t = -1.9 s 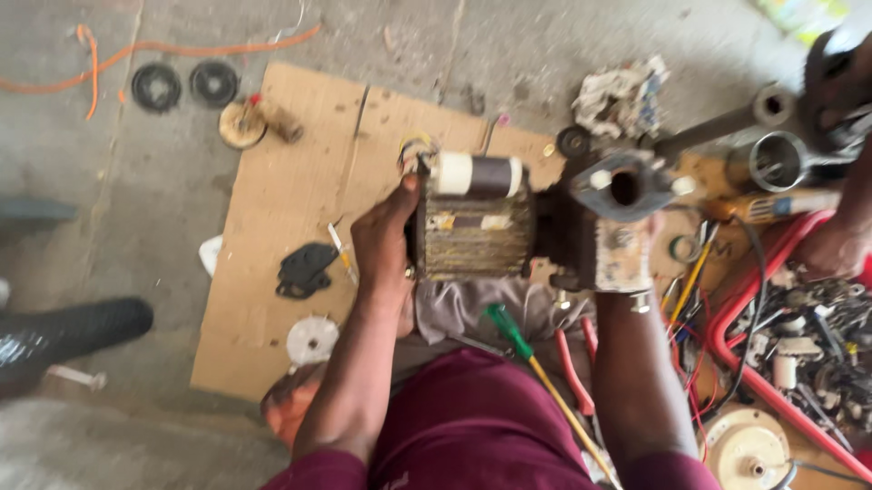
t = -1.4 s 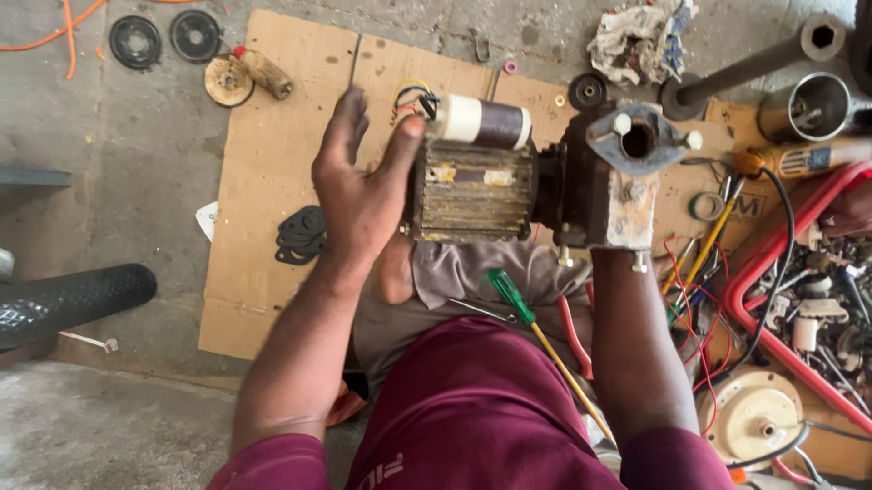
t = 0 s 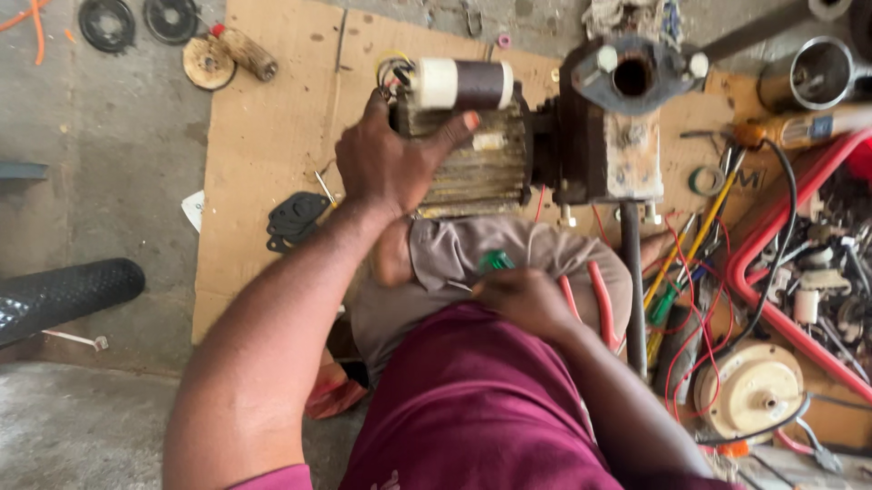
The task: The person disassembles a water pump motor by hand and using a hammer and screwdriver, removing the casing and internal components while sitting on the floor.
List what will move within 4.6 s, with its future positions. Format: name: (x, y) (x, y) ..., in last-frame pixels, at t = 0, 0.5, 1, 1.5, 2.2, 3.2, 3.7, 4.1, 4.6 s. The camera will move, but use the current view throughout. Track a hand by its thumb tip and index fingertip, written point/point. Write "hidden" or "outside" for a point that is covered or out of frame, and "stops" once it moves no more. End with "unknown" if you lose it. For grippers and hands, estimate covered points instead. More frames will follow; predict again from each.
water pump motor assembly: (534, 136) (524, 136) (486, 152) (474, 175) (448, 177) (487, 146) (457, 131) (635, 122) (647, 93)
small steel spanner: (463, 287) (513, 252) (575, 209) (572, 213) hidden hidden hidden hidden (547, 179)
left hand: (467, 120)/(401, 97) (463, 112)/(425, 128) (431, 107)/(404, 117) (416, 120)/(410, 129) (372, 120)/(369, 131) (441, 98)/(408, 112) (555, 52)/outside (674, 80)/(668, 37) (648, 30)/(618, 10)
right hand: (484, 294)/(483, 286) (470, 298)/(473, 294) (572, 236)/(579, 219) (570, 223)/(573, 201) (551, 212)/(560, 191) (487, 171)/(494, 154) (519, 186)/(510, 163) (511, 162)/(527, 146) (545, 195)/(542, 179)

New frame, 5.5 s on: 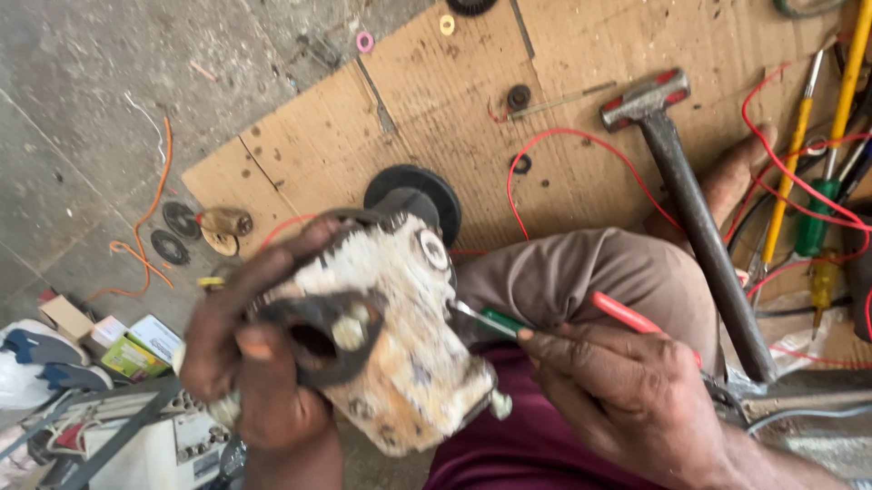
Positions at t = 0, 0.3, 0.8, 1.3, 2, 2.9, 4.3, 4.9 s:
water pump motor assembly: (368, 333) (352, 290) (352, 317) (340, 311) (352, 333) (348, 281) (373, 293) (352, 315)
small steel spanner: (490, 324) (484, 320) (470, 314) (493, 335) (461, 127) (480, 310) hidden hidden
left hand: (254, 335)/(288, 269) (244, 262)/(223, 209) (203, 248)/(190, 217) (191, 260)/(217, 226) (194, 325)/(216, 272) (232, 237)/(233, 202) (159, 262)/(161, 223) (195, 283)/(183, 240)
right hand: (542, 370)/(529, 340) (502, 367)/(489, 332) (491, 341)/(475, 321) (493, 343)/(495, 313) (486, 164)/(476, 166) (514, 335)/(523, 332) (430, 104)/(433, 127) (335, 165)/(342, 156)

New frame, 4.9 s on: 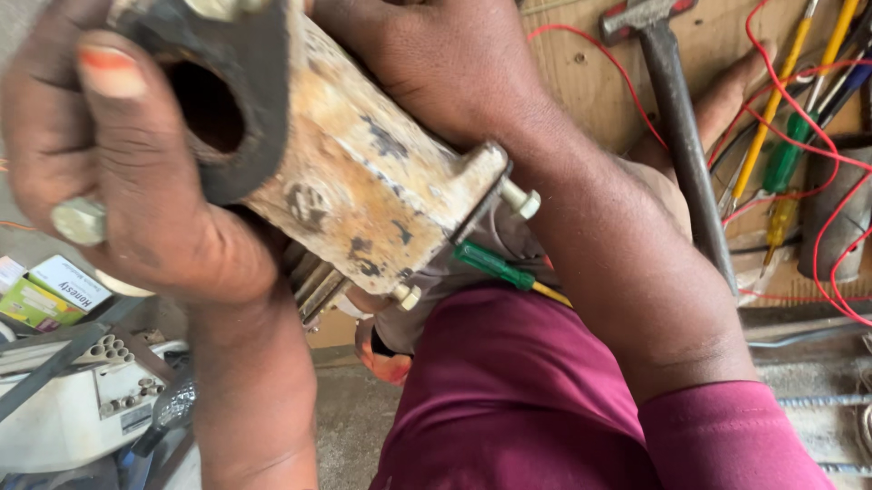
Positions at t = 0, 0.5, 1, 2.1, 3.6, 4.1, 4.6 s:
water pump motor assembly: (334, 170) (333, 164) (345, 169) (337, 170) (332, 169) (295, 155) (353, 80)
small steel spanner: hidden hidden (503, 125) (521, 114) (541, 99) (636, 63) (505, 50)
left hand: (122, 79)/(103, 23) (180, 64)/outside (204, 73)/(165, 6) (214, 65)/(179, 4) (175, 58)/(150, 2) (108, 61)/outside (172, 52)/(209, 43)
right hand: outside/(315, 7) (406, 7)/(405, 29) (438, 121)/(441, 113) (454, 112)/(450, 96) (504, 77)/(503, 85) outside (570, 28)/(554, 20)

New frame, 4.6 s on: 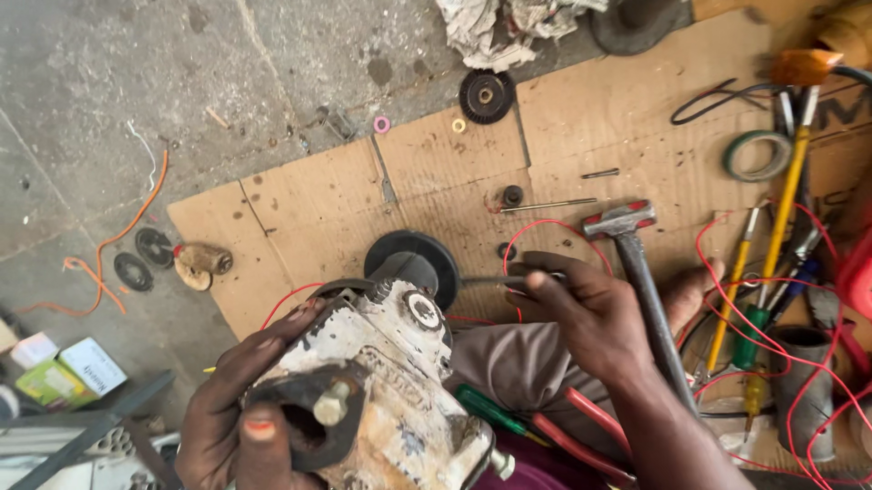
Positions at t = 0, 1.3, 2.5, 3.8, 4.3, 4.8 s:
water pump motor assembly: (368, 395) (357, 405) (366, 412) (355, 400) (367, 412) (366, 405)
small steel spanner: (493, 280) (455, 354) (449, 339) (491, 370) (501, 269) (451, 297)
left hand: (255, 418)/(274, 357) (221, 465)/(248, 385) (253, 443)/(270, 383) (243, 421)/(269, 371) (249, 431)/(268, 372) (249, 432)/(272, 367)
right hand: (543, 278)/(533, 259) (491, 420)/(475, 399) (477, 339)/(451, 358) (457, 354)/(437, 344) (466, 254)/(453, 251) (428, 308)/(421, 305)

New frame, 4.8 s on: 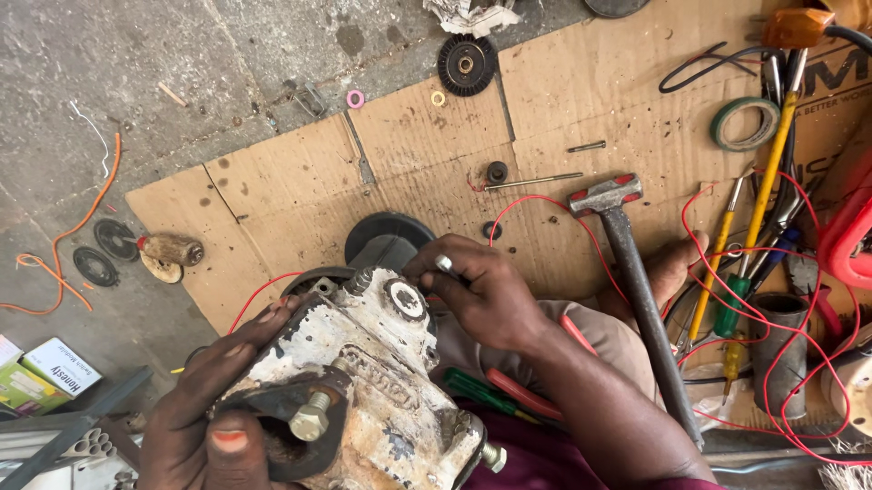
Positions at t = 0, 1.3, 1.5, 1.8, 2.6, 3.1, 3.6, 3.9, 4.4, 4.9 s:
water pump motor assembly: (357, 388) (344, 398) (343, 400) (341, 397) (346, 403) (351, 406) (354, 407) (336, 414) (304, 461) (298, 463)
small steel spanner: (443, 265) (467, 254) (468, 265) (467, 258) (473, 244) (479, 254) (554, 220) (503, 206) (546, 175) (589, 143)
left hand: (229, 425)/(251, 352) (215, 426)/(241, 362) (210, 422)/(239, 365) (206, 431)/(238, 367) (206, 441)/(238, 363) (199, 441)/(229, 357) (214, 433)/(241, 358) (205, 429)/(230, 350) (225, 419)/(241, 352) (215, 424)/(221, 361)
right hand: (419, 278)/(412, 275) (417, 273)/(415, 261) (414, 274)/(411, 269) (419, 271)/(411, 266) (424, 269)/(421, 263) (434, 268)/(428, 262) (537, 181)/(546, 158) (489, 229)/(495, 217) (447, 287)/(456, 270) (447, 241)/(452, 227)

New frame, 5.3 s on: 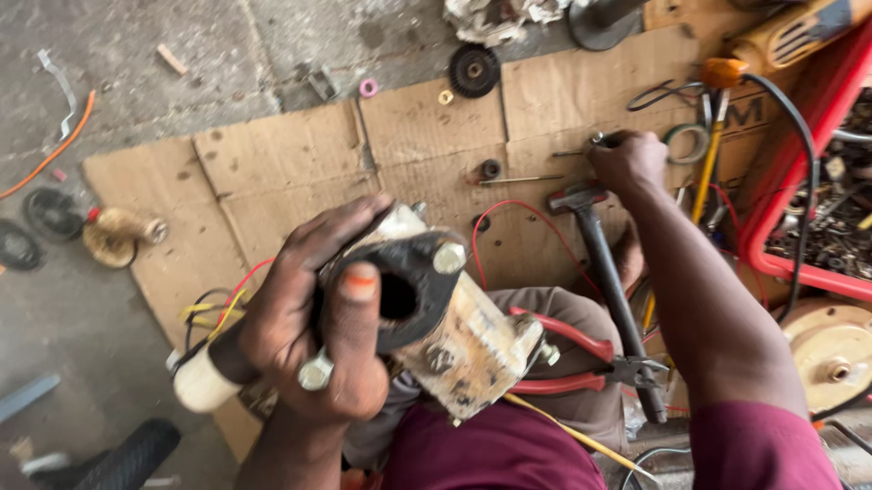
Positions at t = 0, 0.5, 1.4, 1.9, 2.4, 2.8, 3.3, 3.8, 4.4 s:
water pump motor assembly: (416, 320) (358, 321) (373, 279) (403, 246) (399, 247) (380, 273) (406, 250) (401, 265) (380, 282)
small steel spanner: (583, 147) (588, 201) hidden hidden hidden hidden hidden hidden hidden
left hand: (359, 266)/(357, 208) (341, 211)/(338, 151) (290, 370)/(277, 344) (287, 279)/(311, 307) (298, 285)/(331, 314) (307, 359)/(281, 319) (291, 272)/(313, 284) (289, 327)/(301, 307) (293, 376)/(289, 340)
right hand: (592, 152)/(611, 142) (488, 347)/(492, 231) (470, 320)/(490, 152) (471, 333)/(490, 160) (472, 330)/(486, 160) (472, 312)/(475, 163) (484, 329)/(480, 163) (495, 321)/(501, 165) (503, 314)/(507, 162)

